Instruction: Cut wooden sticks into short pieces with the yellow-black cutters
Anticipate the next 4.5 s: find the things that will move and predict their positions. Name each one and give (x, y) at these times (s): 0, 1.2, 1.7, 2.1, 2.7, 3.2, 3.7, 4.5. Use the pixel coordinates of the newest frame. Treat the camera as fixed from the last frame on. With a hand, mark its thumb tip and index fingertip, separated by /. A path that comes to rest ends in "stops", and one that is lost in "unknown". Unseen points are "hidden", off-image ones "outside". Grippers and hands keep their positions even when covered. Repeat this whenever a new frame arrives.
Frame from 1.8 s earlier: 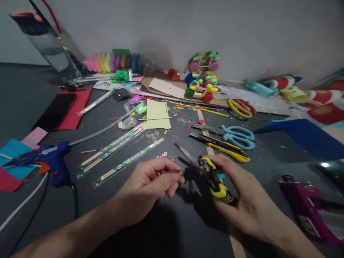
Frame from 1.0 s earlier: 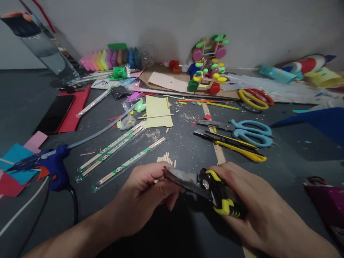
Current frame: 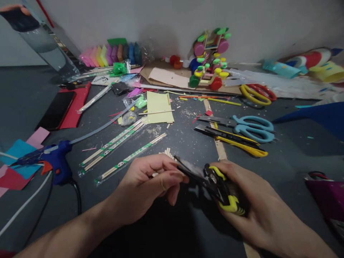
yellow-black cutters: (220, 189) (221, 191) (225, 183) (218, 160) (223, 168) stops
small bunch of short wooden pieces: (177, 174) (180, 176) (183, 176) (158, 195) (155, 180) (150, 179) (146, 180) (142, 181)
left hand: (187, 174)/(184, 188) (187, 173)/(181, 191) (187, 175)/(185, 186) (180, 164)/(175, 183) (152, 142)/(169, 148) (145, 137)/(164, 140) (140, 138)/(161, 139) (139, 138)/(157, 142)
right hand: (217, 193)/(208, 176) (218, 198)/(211, 184) (222, 186)/(216, 174) (210, 169)/(221, 150) (158, 183)/(160, 167) (156, 177)/(149, 172) (148, 182)/(141, 178) (146, 182)/(137, 178)

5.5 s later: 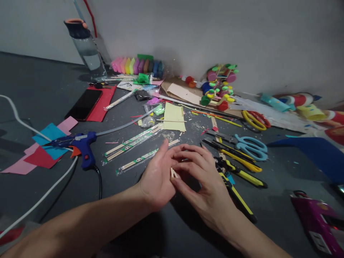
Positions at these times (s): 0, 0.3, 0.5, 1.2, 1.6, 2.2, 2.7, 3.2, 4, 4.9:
small bunch of short wooden pieces: (174, 173) (172, 173) (171, 173) (171, 173) (172, 173) (171, 174) (170, 174) (172, 173) (197, 166) (197, 168)
left hand: (165, 140)/(188, 143) (164, 140)/(188, 144) (164, 140)/(189, 144) (165, 141)/(190, 146) (163, 140)/(190, 143) (163, 141)/(187, 144) (164, 141)/(188, 145) (169, 143)/(194, 143) (199, 166)/(211, 183) (203, 171)/(199, 181)
right hand: (174, 174)/(171, 169) (176, 176)/(172, 166) (175, 176)/(171, 168) (174, 175)/(170, 167) (177, 176)/(173, 168) (178, 173)/(169, 167) (171, 177)/(169, 168) (174, 175)/(172, 171) (194, 173)/(193, 160) (193, 173)/(193, 161)

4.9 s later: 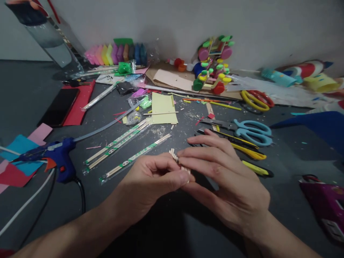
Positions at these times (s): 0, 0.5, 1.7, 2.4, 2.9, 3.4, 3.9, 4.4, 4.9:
small bunch of short wooden pieces: (185, 171) (188, 173) (177, 163) (179, 164) (179, 164) hidden hidden hidden hidden
pile of short wooden pieces: (173, 153) (173, 153) (173, 153) (173, 153) (173, 153) (172, 167) (173, 166) (174, 165) (177, 164)
left hand: (192, 174)/(187, 188) (189, 168)/(185, 186) (171, 150)/(176, 149) (172, 157)/(176, 154) (173, 157)/(175, 155) (169, 163)/(172, 158) (172, 163)/(174, 158) (168, 158)/(171, 152) (172, 160)/(172, 157)
right hand: (181, 178)/(178, 163) (182, 174)/(179, 167) (180, 166)/(178, 160) (190, 162)/(185, 164) (190, 161)/(189, 165) (185, 161)/(182, 162) (184, 163)/(182, 165) (188, 160)/(180, 158) (175, 152)/(176, 148)

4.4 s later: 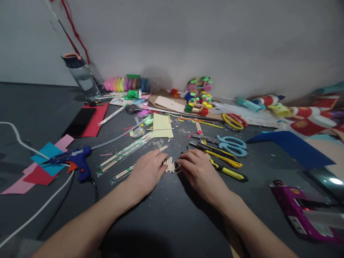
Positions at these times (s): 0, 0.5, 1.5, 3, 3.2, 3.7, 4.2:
yellow-black cutters: (218, 168) (218, 168) (213, 170) (201, 165) (200, 169) (196, 177) (197, 180)
thin wooden stick: hidden hidden (175, 166) (167, 154) (166, 153) (166, 157) (167, 157)
left hand: (165, 163)/(168, 159) (169, 166)/(169, 163) (182, 165)/(184, 170) (173, 149)/(171, 153) (174, 151)/(170, 154) (177, 158)/(171, 160) (178, 158)/(170, 159)
right hand: (181, 165)/(175, 164) (171, 160)/(172, 157) (200, 158)/(197, 161) (201, 169)/(197, 148) (201, 175)/(197, 155) (200, 183)/(193, 167) (202, 185)/(194, 171)

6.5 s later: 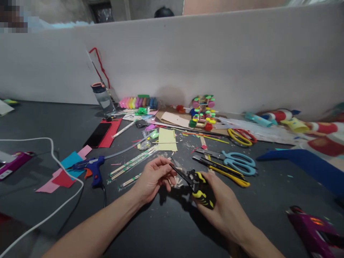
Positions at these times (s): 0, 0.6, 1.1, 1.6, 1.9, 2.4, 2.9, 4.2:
yellow-black cutters: (198, 188) (199, 193) (200, 195) (201, 193) (201, 194) (201, 195) (201, 195) (210, 184)
thin wooden stick: (170, 167) (171, 172) (174, 174) (173, 173) (174, 174) (172, 172) (171, 171) hidden
left hand: (176, 164)/(172, 165) (176, 170)/(175, 174) (179, 175)/(178, 179) (178, 173)/(177, 179) (177, 174)/(178, 178) (177, 171)/(174, 181) (174, 170)/(176, 180) (169, 167)/(171, 170)
right hand: (198, 194)/(195, 177) (195, 198)/(193, 184) (200, 202)/(195, 191) (199, 201)/(195, 190) (201, 201)/(198, 193) (201, 203)/(196, 192) (201, 204)/(196, 191) (203, 189)/(204, 177)

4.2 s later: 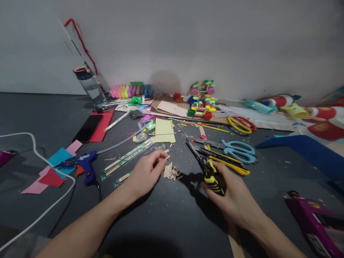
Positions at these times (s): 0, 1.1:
left hand: (168, 160)/(170, 163) (164, 177)/(163, 170)

